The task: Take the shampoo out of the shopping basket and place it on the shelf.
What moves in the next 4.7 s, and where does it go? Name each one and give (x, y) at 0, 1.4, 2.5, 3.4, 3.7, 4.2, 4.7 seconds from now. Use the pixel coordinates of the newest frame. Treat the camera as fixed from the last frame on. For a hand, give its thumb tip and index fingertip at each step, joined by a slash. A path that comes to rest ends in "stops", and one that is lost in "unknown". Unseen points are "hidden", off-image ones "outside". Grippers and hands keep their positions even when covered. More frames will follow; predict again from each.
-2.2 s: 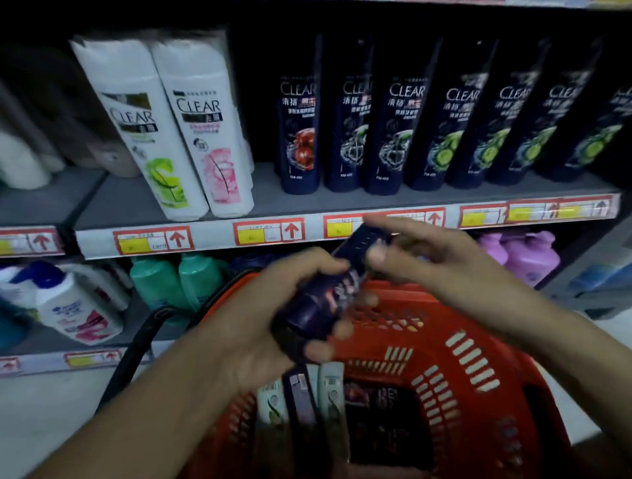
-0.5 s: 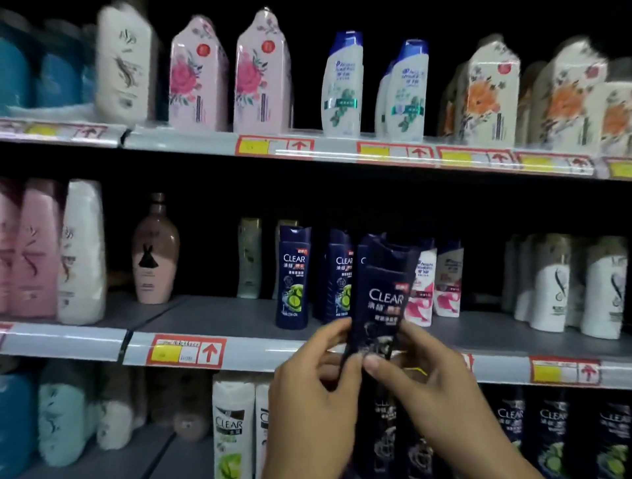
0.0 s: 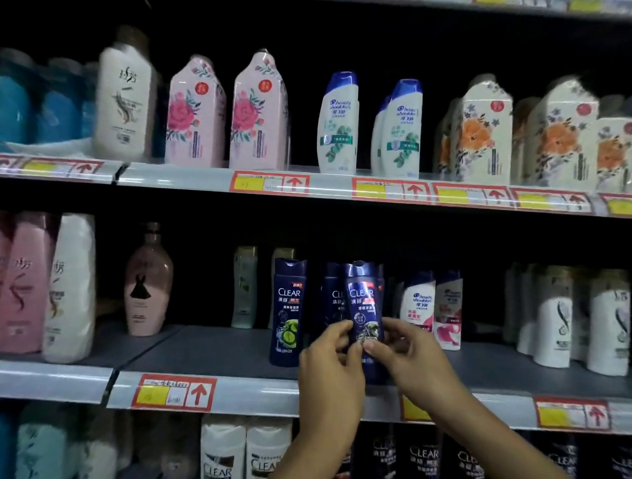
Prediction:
navy Clear shampoo bottle with lime graphic: (287, 312) (287, 312) (306, 304) stops
left hand: (360, 340)/(351, 313) (265, 345)/(255, 335) (328, 338)/(311, 316) outside outside outside outside
right hand: (362, 342)/(365, 324) (395, 360)/(402, 349) (372, 338)/(387, 327) outside outside outside outside

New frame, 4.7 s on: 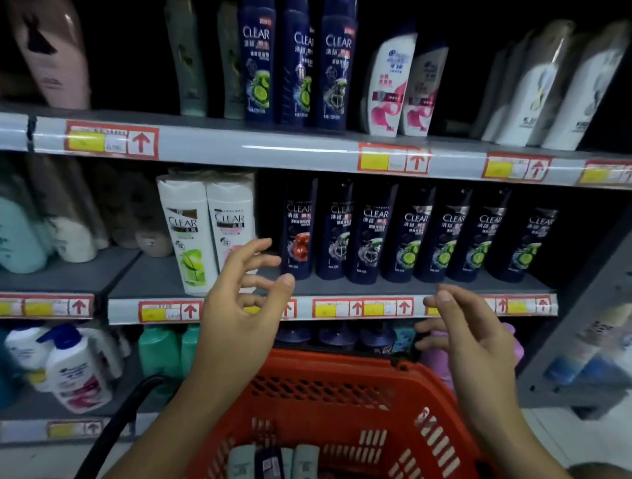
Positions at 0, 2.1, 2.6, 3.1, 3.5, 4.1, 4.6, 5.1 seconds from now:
mint green Slek bottle with gold cap: hidden (197, 420) (208, 420) (195, 326) (31, 91) (116, 46) (169, 58) (175, 62)
mint green Slek bottle with gold cap: hidden hidden (265, 434) (263, 335) (164, 109) (190, 48) (199, 49) (229, 54)
left hand: (287, 273)/(276, 242) (222, 435)/(220, 415) (226, 436)/(226, 409) (220, 352)/(222, 312) (73, 126)/(60, 100) (135, 66)/(117, 44) (182, 75)/(169, 61) (181, 74)/(169, 69)

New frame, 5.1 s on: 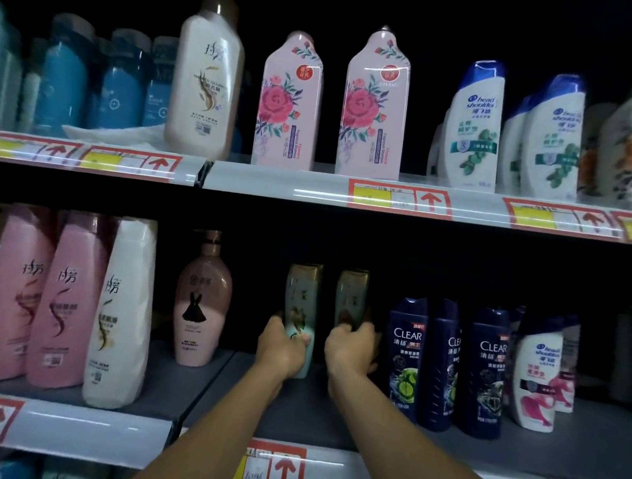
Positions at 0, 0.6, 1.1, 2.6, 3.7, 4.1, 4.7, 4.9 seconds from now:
left hand: (307, 334)/(293, 324) (306, 346)/(277, 312) outside outside outside outside outside outside
right hand: (347, 328)/(349, 330) (334, 335)/(351, 343) outside outside outside unknown

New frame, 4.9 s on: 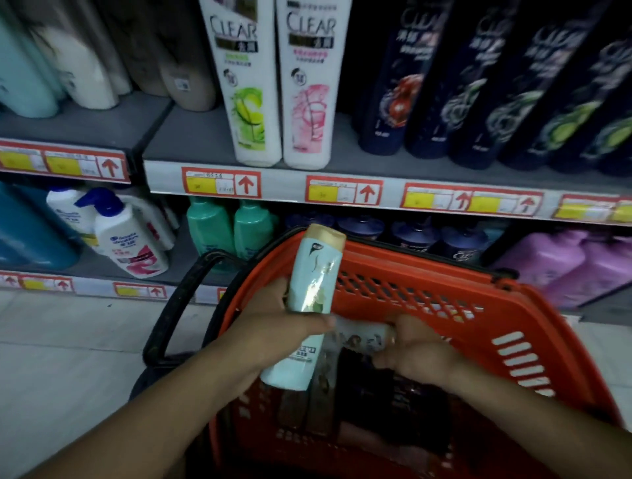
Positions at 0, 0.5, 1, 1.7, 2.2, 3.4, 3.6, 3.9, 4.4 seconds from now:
mint green Slek bottle with gold cap: (306, 306) (356, 276) outside outside outside outside stops
mint green Slek bottle with gold cap: (360, 337) (418, 314) (375, 81) outside outside outside stops
left hand: (335, 322)/(322, 291) (401, 295)/(383, 256) outside unknown
right hand: (369, 366)/(374, 342) (461, 277)/(455, 249) unknown

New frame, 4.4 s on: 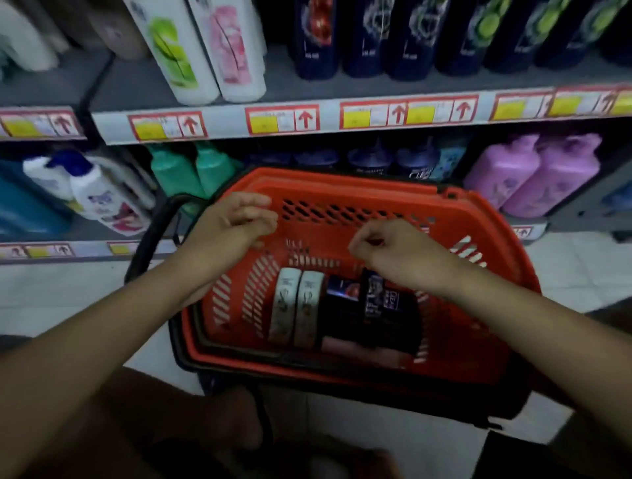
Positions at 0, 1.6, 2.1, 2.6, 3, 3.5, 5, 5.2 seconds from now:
mint green Slek bottle with gold cap: (309, 308) (254, 226) (251, 228) (261, 203) (194, 159) hidden outside outside
mint green Slek bottle with gold cap: (284, 305) (284, 305) (295, 272) (306, 238) (316, 134) hidden outside outside
left hand: (274, 225)/(274, 207) (285, 261)/(269, 232) (275, 245)/(267, 228) (289, 226)/(275, 209) (251, 164)/(228, 138) unknown
right hand: (350, 243)/(348, 252) (283, 231)/(279, 252) unknown

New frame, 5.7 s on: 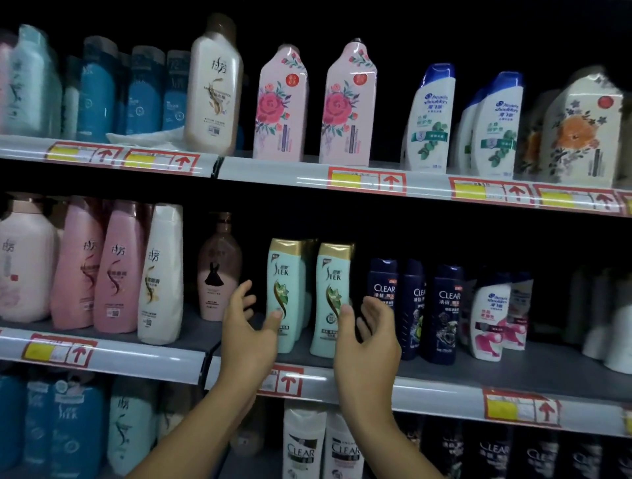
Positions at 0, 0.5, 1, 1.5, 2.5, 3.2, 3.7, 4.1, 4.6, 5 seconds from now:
left hand: (278, 310)/(251, 279) (398, 351)/(387, 319) outside/(463, 478) outside outside outside outside outside outside outside
right hand: (347, 304)/(358, 292) (435, 357)/(433, 355) outside outside outside outside outside outside outside outside

